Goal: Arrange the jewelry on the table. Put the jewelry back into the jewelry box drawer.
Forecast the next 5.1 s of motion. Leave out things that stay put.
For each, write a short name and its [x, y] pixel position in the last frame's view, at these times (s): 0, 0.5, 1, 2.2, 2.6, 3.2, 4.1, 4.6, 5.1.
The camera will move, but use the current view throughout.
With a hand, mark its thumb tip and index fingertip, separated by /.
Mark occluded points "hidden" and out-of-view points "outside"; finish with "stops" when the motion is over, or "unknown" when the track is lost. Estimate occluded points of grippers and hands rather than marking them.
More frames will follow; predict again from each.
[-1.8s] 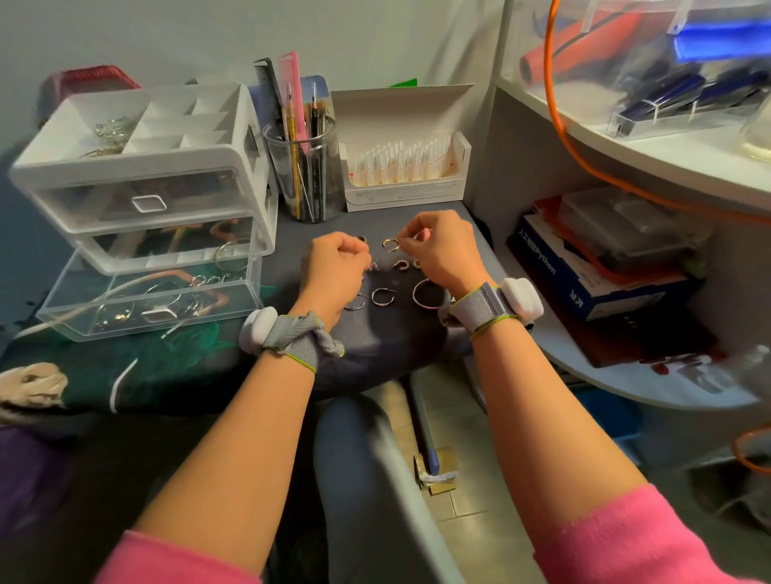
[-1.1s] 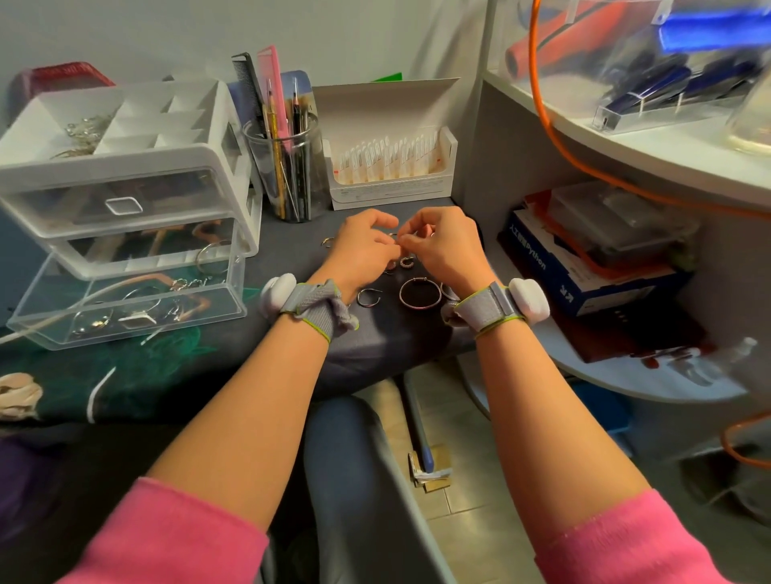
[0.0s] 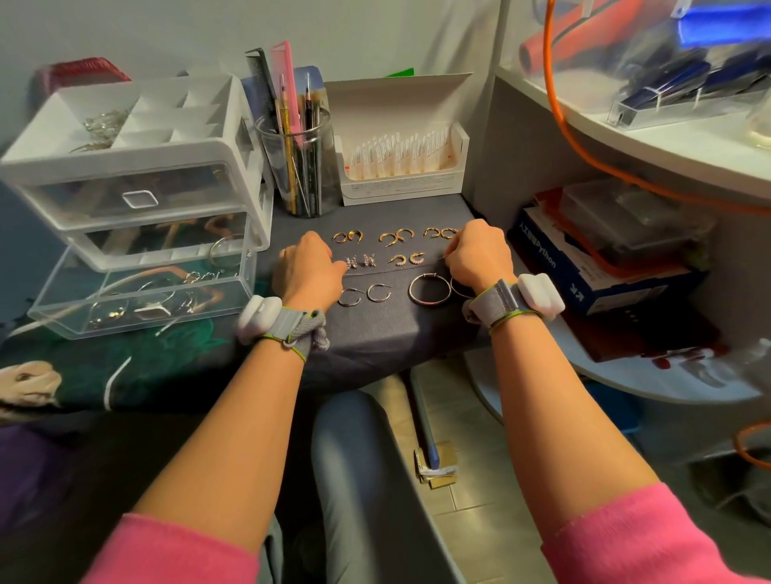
thin silver chain necklace: [393, 272] [392, 271] [358, 265] stops
clear plastic drawer: [140, 195] [140, 195] [140, 195] [140, 195] [140, 195] [140, 195] [140, 195] [132, 197] [105, 222]
small thick gold hoop earring: [399, 260] [399, 260] [399, 260] [392, 239] [356, 232] [253, 216] [125, 208] [121, 209] [98, 240]
small thick gold hoop earring: [417, 258] [417, 258] [417, 258] [404, 241] [372, 228] [277, 212] [138, 203] [133, 204] [107, 237]
left hand: [340, 257]/[326, 253] [326, 265]/[318, 248] [382, 249]/[382, 243] [387, 236]/[387, 242] [351, 224]/[354, 231] [242, 212]/[250, 222] [114, 201]/[128, 208] [113, 202]/[125, 209] [86, 232]/[101, 241]
right hand: [459, 253]/[456, 249] [452, 251]/[454, 248] [421, 251]/[421, 242] [406, 243]/[410, 242] [373, 225]/[378, 231] [280, 206]/[284, 208] [154, 197]/[150, 203] [152, 199]/[148, 203] [136, 226]/[129, 232]

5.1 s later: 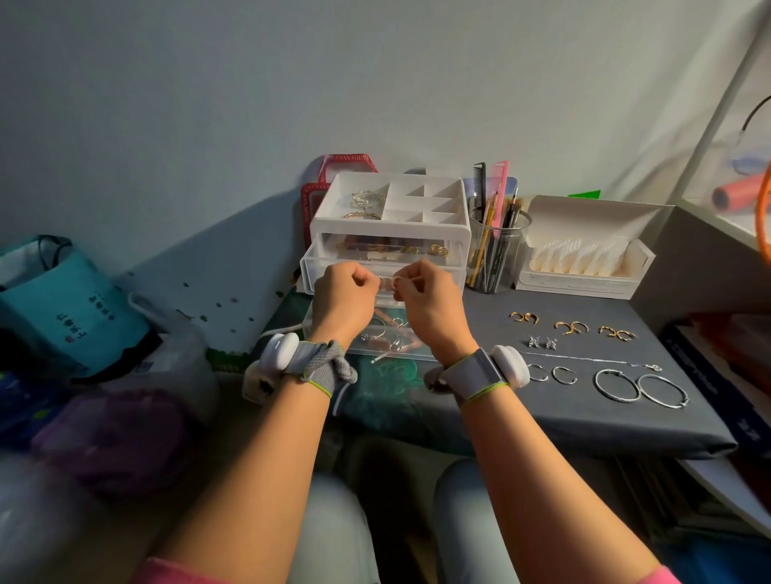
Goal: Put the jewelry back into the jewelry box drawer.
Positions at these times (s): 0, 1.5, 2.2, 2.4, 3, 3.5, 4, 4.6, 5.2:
small thick gold hoop earring: [379, 284] [419, 270] hidden hidden hidden [425, 303] stops
small thick gold hoop earring: [394, 284] [433, 272] hidden hidden hidden [437, 300] stops
left hand: [371, 276]/[377, 285] [411, 266]/[416, 264] [413, 283]/[409, 287] [429, 269]/[428, 270] [517, 244]/[511, 263] [564, 294]/[566, 311] [524, 311]/[537, 321] [522, 313]/[520, 307] [522, 312]/[522, 308]
right hand: [404, 279]/[396, 282] [433, 273]/[433, 268] [438, 285]/[441, 277] [439, 266]/[445, 261] [529, 253]/[526, 253] [593, 294]/[586, 295] [559, 311]/[555, 313] [532, 317]/[532, 313] [535, 314]/[535, 311]

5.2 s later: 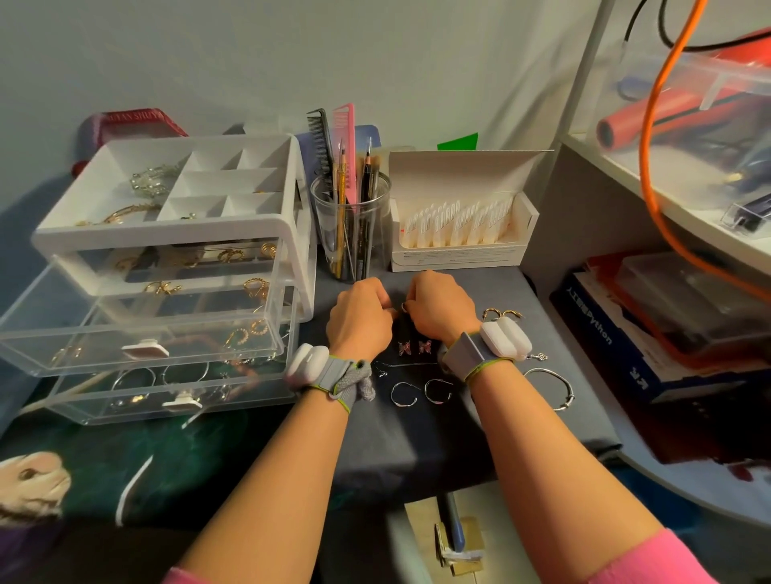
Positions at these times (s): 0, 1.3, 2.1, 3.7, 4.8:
small gold hoop earring: [394, 311] [417, 290] [335, 279] hidden hidden
small gold hoop earring: [405, 308] [436, 283] [365, 271] hidden hidden
left hand: [393, 307]/[391, 303] [404, 281]/[410, 289] [324, 257]/[328, 269] [131, 297]/[153, 305] [187, 303]/[185, 314]
right hand: [412, 304]/[414, 297] [441, 281]/[438, 282] [372, 268]/[375, 272] [193, 326]/[189, 320] [225, 322]/[242, 319]

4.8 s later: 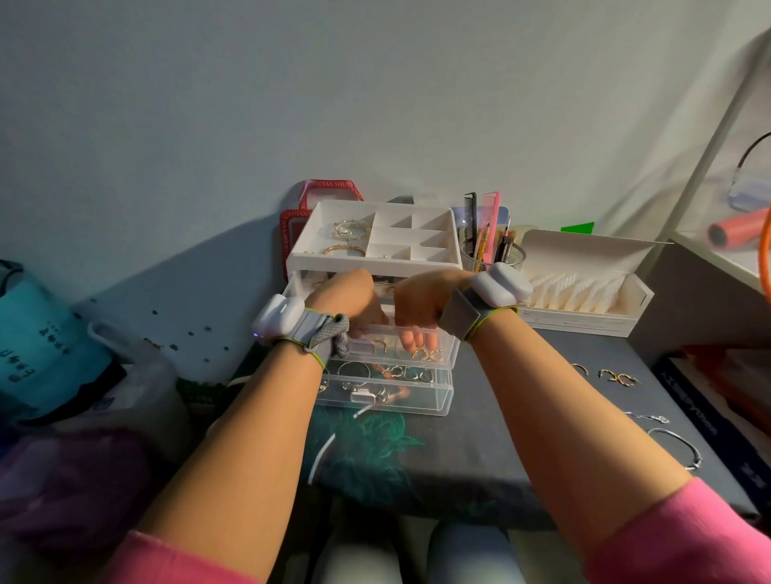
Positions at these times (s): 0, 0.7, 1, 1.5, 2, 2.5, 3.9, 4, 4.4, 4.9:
open gold hoop earring: [562, 371] [562, 371] [562, 371] [562, 371] [562, 371] [568, 368] [564, 353] [567, 345] [574, 309] [585, 289]
open gold hoop earring: [579, 370] [579, 370] [579, 370] [579, 370] [579, 370] [577, 366] [577, 370] [576, 357] [590, 313] [598, 297]
left hand: [380, 319]/[370, 328] [449, 279]/[444, 294] [507, 280]/[505, 302] [569, 329]/[572, 349] [573, 362]/[579, 370] [577, 372]/[573, 362] [559, 343]/[570, 347] [561, 336]/[572, 338] [566, 305]/[574, 301] [576, 287]/[597, 278]
right hand: [403, 338]/[407, 339] [484, 280]/[462, 298] [556, 300]/[530, 314] [613, 342]/[599, 343] [601, 364]/[594, 362] [577, 370]/[578, 361] [582, 373]/[584, 370] [582, 360]/[586, 359] [590, 318]/[592, 316] [597, 292]/[597, 285]

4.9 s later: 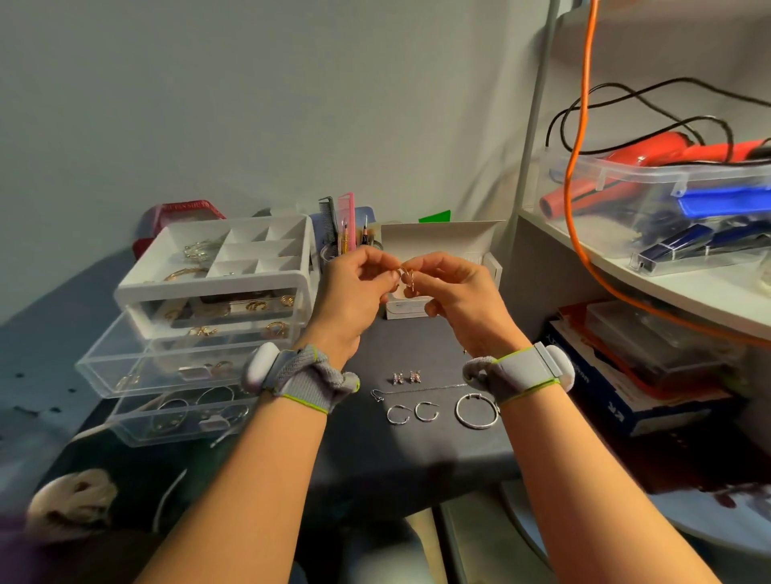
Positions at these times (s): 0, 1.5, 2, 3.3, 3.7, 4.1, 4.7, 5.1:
left hand: [393, 275]/[400, 264] [200, 320]/[217, 310] [197, 333]/[210, 326] [203, 333]/[220, 330] [252, 290]/[255, 297] [310, 283]/[319, 295] [425, 307]/[425, 320] [458, 335]/[461, 342]
right hand: [408, 277]/[403, 271] [240, 314]/[242, 308] [239, 327]/[243, 316] [233, 333]/[229, 342] [274, 286]/[258, 300] [356, 275]/[336, 294] [467, 293]/[449, 306] [494, 325]/[481, 330]

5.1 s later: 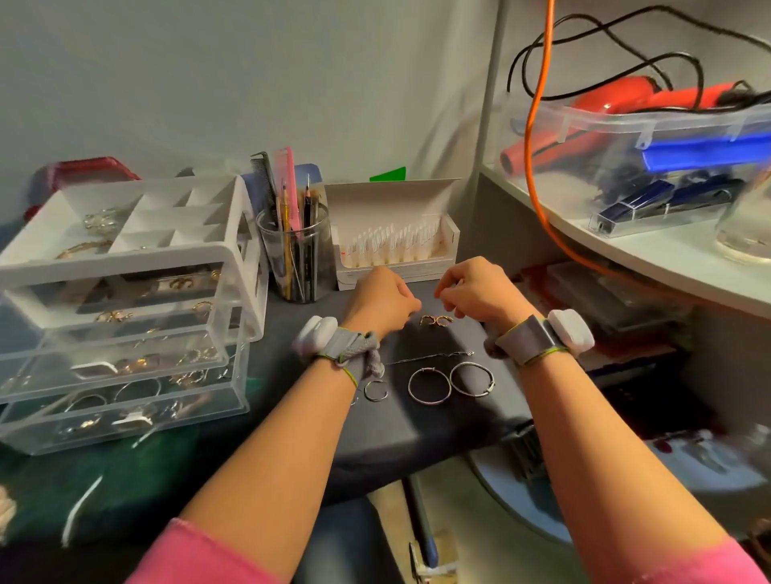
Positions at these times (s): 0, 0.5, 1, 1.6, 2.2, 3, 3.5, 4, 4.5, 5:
twisted gold hoop earring: [428, 320] [433, 321] [432, 321] [399, 286] [355, 257] [204, 249] [144, 282] hidden hidden hidden
twisted gold hoop earring: [443, 320] [442, 321] [439, 320] [410, 285] [364, 258] [233, 258] [161, 287] hidden hidden hidden
left hand: [412, 307]/[414, 315] [434, 319]/[433, 315] [431, 321]/[431, 323] [391, 283]/[400, 279] [348, 253]/[353, 251] [189, 247]/[194, 249] [138, 287]/[138, 281] [164, 319]/[176, 309] [167, 316]/[176, 311] [180, 299]/[175, 296]
right hand: [449, 295]/[436, 301] [438, 323]/[442, 314] [439, 323]/[441, 315] [417, 289]/[412, 287] [368, 258]/[370, 261] [240, 260]/[243, 260] [169, 290]/[162, 286] [199, 307]/[197, 291] [194, 289]/[196, 281] [179, 278]/[180, 278]

